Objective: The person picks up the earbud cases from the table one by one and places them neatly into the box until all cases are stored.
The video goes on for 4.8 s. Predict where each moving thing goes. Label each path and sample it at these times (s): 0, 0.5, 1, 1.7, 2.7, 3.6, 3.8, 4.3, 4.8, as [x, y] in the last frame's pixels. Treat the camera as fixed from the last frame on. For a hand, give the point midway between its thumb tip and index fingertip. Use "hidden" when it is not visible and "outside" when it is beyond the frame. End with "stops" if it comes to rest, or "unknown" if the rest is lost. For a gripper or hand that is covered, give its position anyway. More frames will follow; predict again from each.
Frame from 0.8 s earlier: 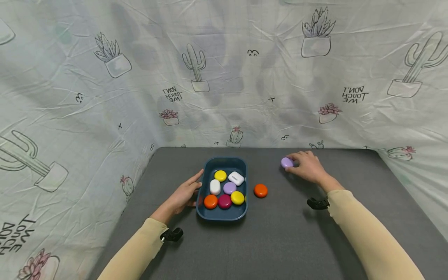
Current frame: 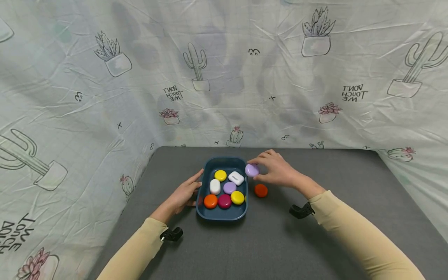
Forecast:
round lavender earbud case: [252, 170] [239, 186] [235, 202] [239, 209] stops
round orange earbud case: [261, 191] [261, 191] [261, 191] [261, 191] [261, 191] [265, 186] [264, 185] [266, 175] [253, 168]
right hand: [249, 173] [237, 190] [232, 207] [247, 187] [261, 185] [261, 188] [261, 188] [263, 179] [249, 173]

